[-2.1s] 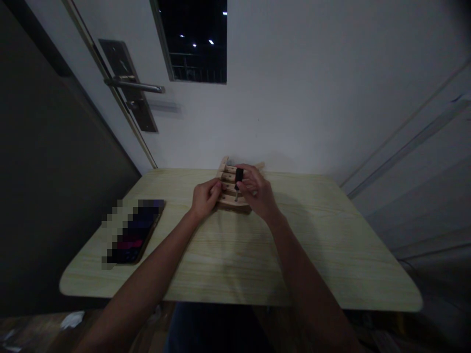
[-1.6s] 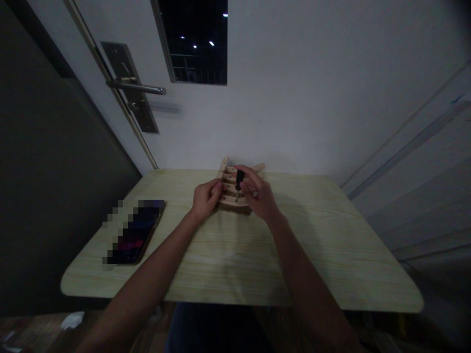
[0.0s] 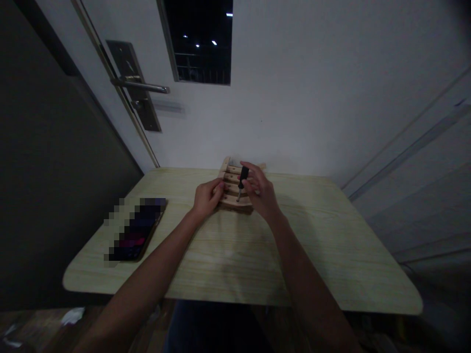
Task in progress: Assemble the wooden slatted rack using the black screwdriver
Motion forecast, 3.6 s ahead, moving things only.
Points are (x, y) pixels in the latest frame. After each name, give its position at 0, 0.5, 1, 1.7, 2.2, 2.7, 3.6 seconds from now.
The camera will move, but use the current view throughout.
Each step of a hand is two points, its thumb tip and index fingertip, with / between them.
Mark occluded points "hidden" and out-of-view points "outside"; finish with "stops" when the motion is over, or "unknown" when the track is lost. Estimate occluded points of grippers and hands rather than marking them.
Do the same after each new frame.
black screwdriver: (244, 177) (244, 179) (244, 180) (245, 180) (244, 180) (243, 179) (267, 166)
left hand: (223, 184)/(226, 191) (223, 184)/(226, 191) (223, 184)/(226, 191) (224, 184)/(226, 191) (224, 183)/(225, 192) (222, 182)/(221, 182) (218, 183)/(214, 168)
right hand: (243, 181)/(241, 164) (240, 182)/(242, 168) (240, 184)/(242, 169) (240, 183)/(242, 169) (240, 183)/(243, 168) (239, 182)/(240, 167) (253, 170)/(260, 161)

